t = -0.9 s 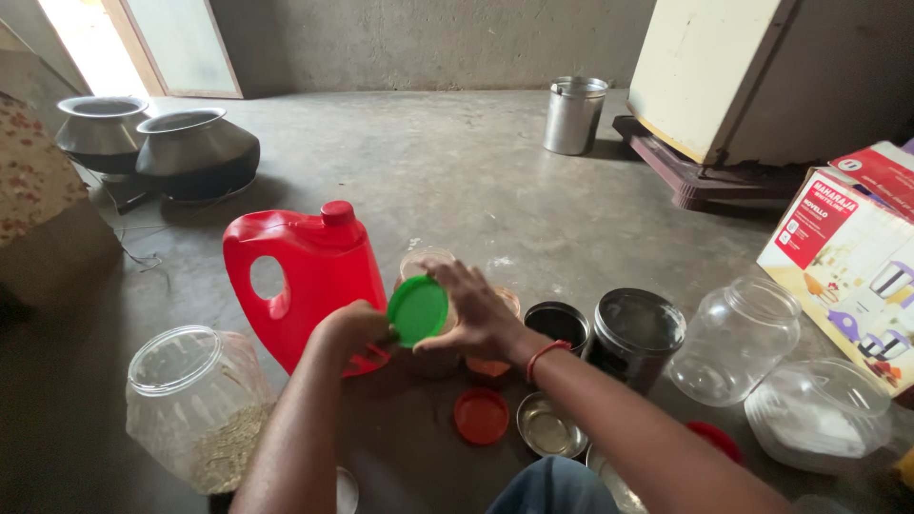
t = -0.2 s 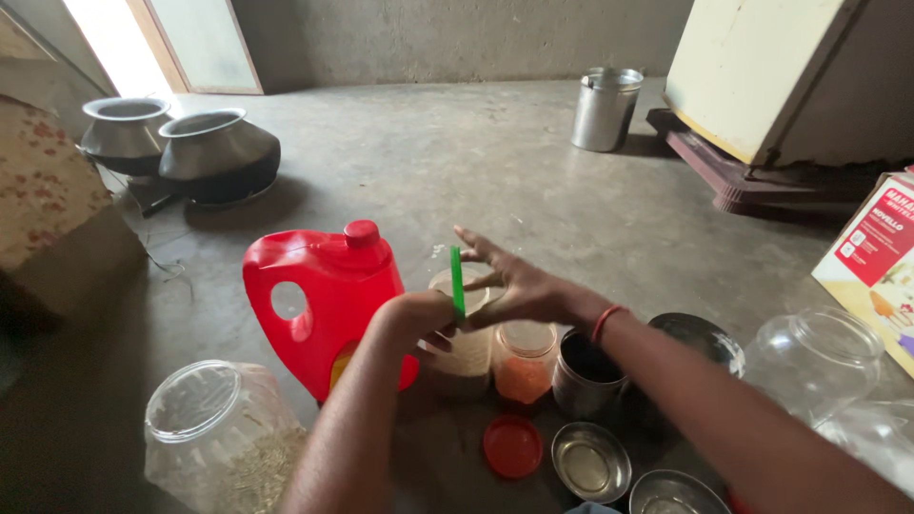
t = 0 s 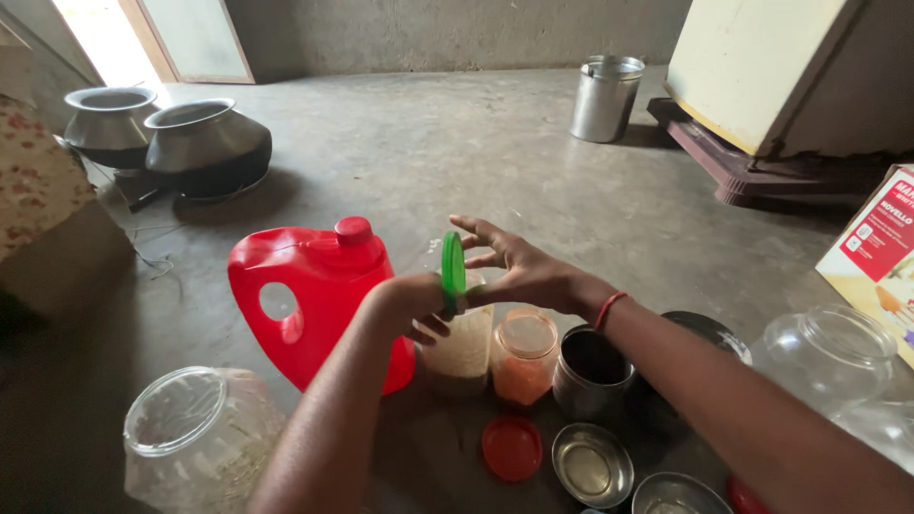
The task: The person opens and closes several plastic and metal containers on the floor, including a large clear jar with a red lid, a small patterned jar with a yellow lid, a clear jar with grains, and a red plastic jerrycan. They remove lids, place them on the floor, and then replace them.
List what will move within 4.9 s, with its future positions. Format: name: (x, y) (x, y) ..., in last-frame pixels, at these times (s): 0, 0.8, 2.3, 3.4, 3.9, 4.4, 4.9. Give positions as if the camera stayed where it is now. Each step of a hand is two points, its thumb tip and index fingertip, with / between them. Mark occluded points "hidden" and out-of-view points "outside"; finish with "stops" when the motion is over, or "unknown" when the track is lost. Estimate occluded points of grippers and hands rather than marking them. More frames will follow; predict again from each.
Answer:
green plastic lid: (453, 273) (472, 278) (423, 332) (413, 352) (419, 347) (415, 350) (412, 344)
clear plastic jar with beige grains: (457, 347) (467, 345) (431, 394) stops
left hand: (462, 306)/(460, 307) (470, 330)/(408, 275) (446, 396)/(407, 321) (435, 391)/(403, 325) (441, 389)/(403, 323) (441, 390)/(409, 327) (438, 387)/(411, 329)
right hand: (462, 307)/(454, 213) (475, 313)/(453, 247) (414, 356)/(401, 304) (400, 389)/(391, 323) (425, 387)/(387, 332) (384, 377)/(416, 322) (378, 378)/(390, 299)

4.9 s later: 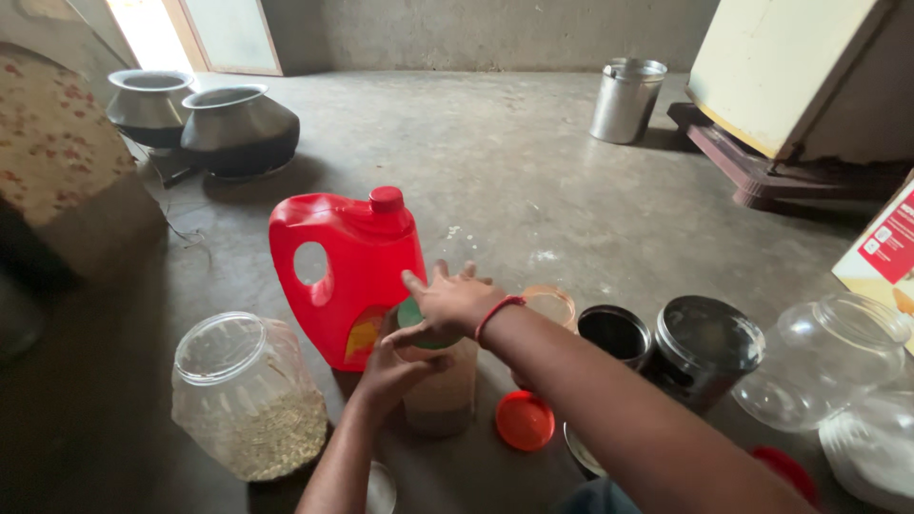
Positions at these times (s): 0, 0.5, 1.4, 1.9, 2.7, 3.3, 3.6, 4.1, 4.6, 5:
left hand: (448, 364)/(425, 309) (455, 361)/(424, 303) (458, 366)/(422, 295) (454, 361)/(417, 297) (456, 362)/(420, 300) (441, 349)/(416, 302) (456, 358)/(415, 297) (442, 371)/(404, 302) (432, 373)/(417, 286) (438, 366)/(418, 304)
right hand: (391, 348)/(406, 276) (459, 359)/(389, 334) (442, 354)/(394, 322) (435, 357)/(403, 302) (421, 317)/(421, 290) (415, 361)/(405, 295) (413, 361)/(411, 292) (396, 360)/(409, 291) (394, 357)/(410, 291) (389, 352)/(406, 289)

